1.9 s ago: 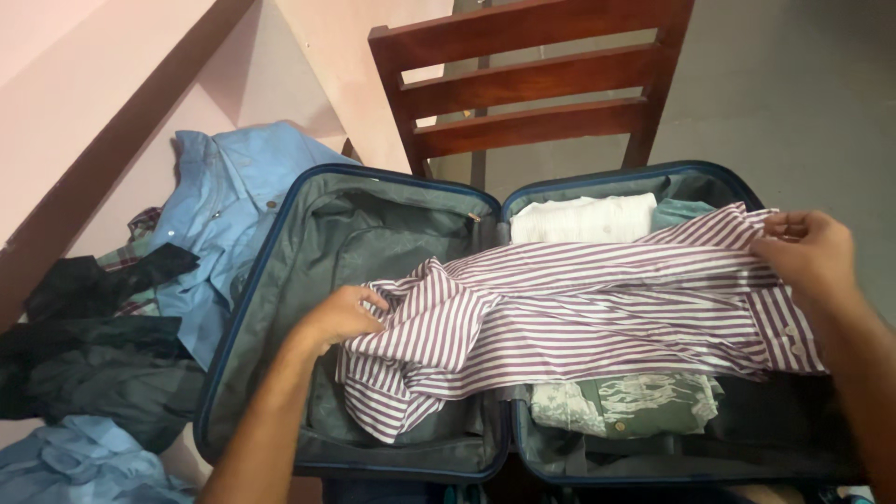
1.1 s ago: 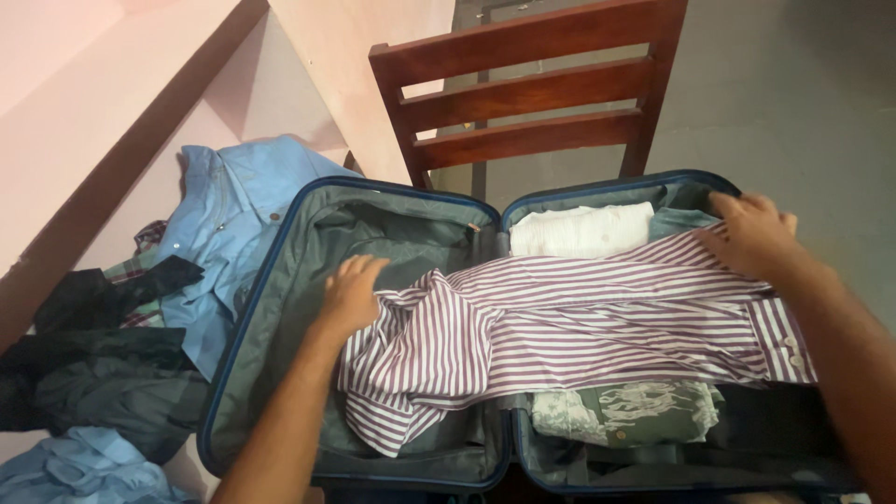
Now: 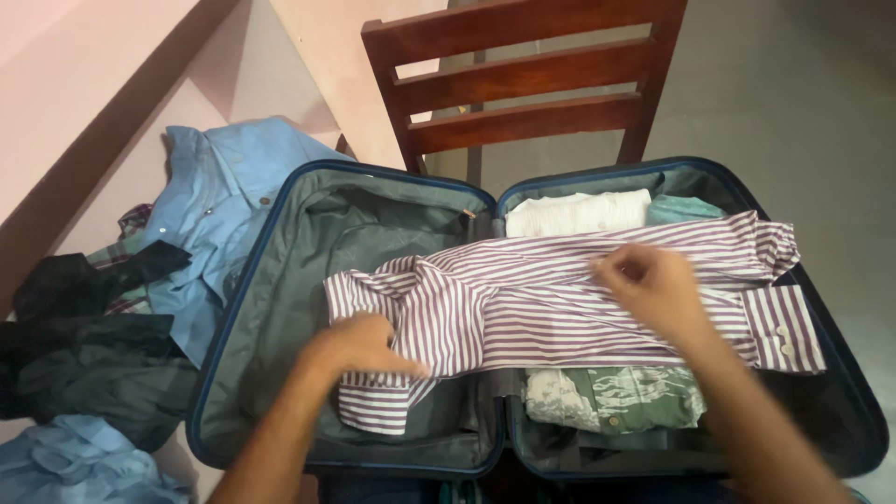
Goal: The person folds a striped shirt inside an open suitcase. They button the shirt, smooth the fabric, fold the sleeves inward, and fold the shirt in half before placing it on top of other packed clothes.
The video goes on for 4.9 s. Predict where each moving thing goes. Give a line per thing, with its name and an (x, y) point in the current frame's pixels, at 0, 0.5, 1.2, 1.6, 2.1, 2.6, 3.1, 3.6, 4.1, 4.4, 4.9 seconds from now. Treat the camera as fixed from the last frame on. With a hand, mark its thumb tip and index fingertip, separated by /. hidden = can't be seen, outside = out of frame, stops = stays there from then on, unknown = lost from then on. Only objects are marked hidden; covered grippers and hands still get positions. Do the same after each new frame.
left hand: (408, 369)/(371, 356) (419, 277)/(444, 274) (428, 291)/(442, 288) (428, 365)/(419, 355) (456, 337)/(475, 289) (431, 261)/(429, 266) (486, 256)/(456, 225) (605, 346)/(600, 327) (573, 281)/(551, 278) (564, 319)/(541, 253) (432, 303)/(435, 286)
right hand: (594, 268)/(603, 275) (545, 325)/(536, 324) (627, 325)/(580, 334) (706, 324)/(583, 332) (664, 267)/(643, 268) (655, 263)/(617, 261) (658, 279)/(590, 300) (601, 323)/(603, 311) (657, 272)/(614, 257) (628, 271)/(624, 269) (780, 242)/(768, 238)

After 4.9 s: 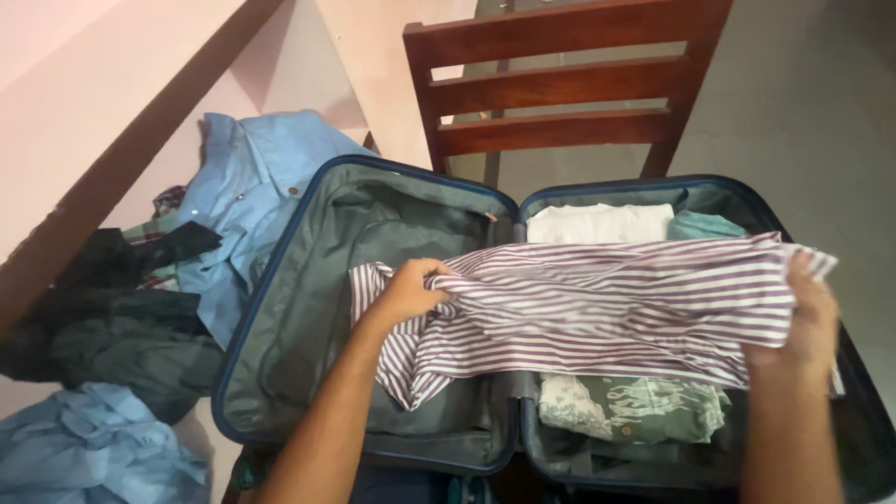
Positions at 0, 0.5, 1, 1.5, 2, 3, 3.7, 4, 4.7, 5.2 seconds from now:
left hand: (450, 298)/(453, 281) (438, 277)/(439, 264) (441, 235)/(433, 242) (559, 267)/(556, 238) (469, 291)/(443, 267) (422, 278)/(390, 253) (571, 305)/(554, 263) stops
right hand: (803, 258)/(791, 253) (773, 245)/(799, 250) (769, 236)/(790, 240) (669, 236)/(684, 212) (626, 282)/(665, 244) (674, 266)/(712, 236) (615, 277)/(645, 238) (701, 255)/(738, 235) (752, 354)/(774, 358) (766, 327)/(756, 327)

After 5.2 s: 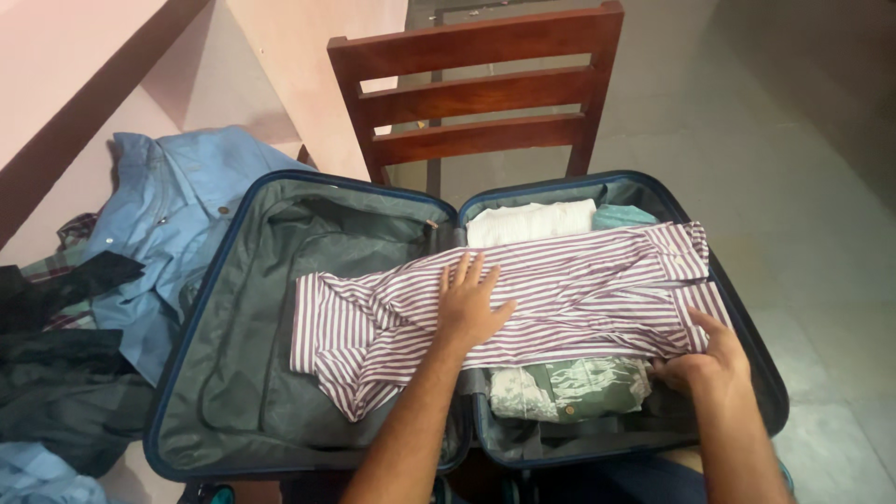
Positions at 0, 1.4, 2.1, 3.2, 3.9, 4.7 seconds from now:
maroon and white striped shirt: (518, 305) (490, 312) (437, 305) (399, 311) (491, 308) (508, 303)
left hand: (513, 304)/(495, 265) (508, 261)/(498, 250) (440, 288)/(442, 290) (362, 311)/(354, 303) (627, 325)/(630, 314) (458, 228)/(430, 222)
right hand: (687, 309)/(680, 310) (588, 276)/(600, 258) (447, 371)/(435, 327) (365, 405)/(362, 353) (665, 295)/(668, 281) (649, 304)/(707, 274)

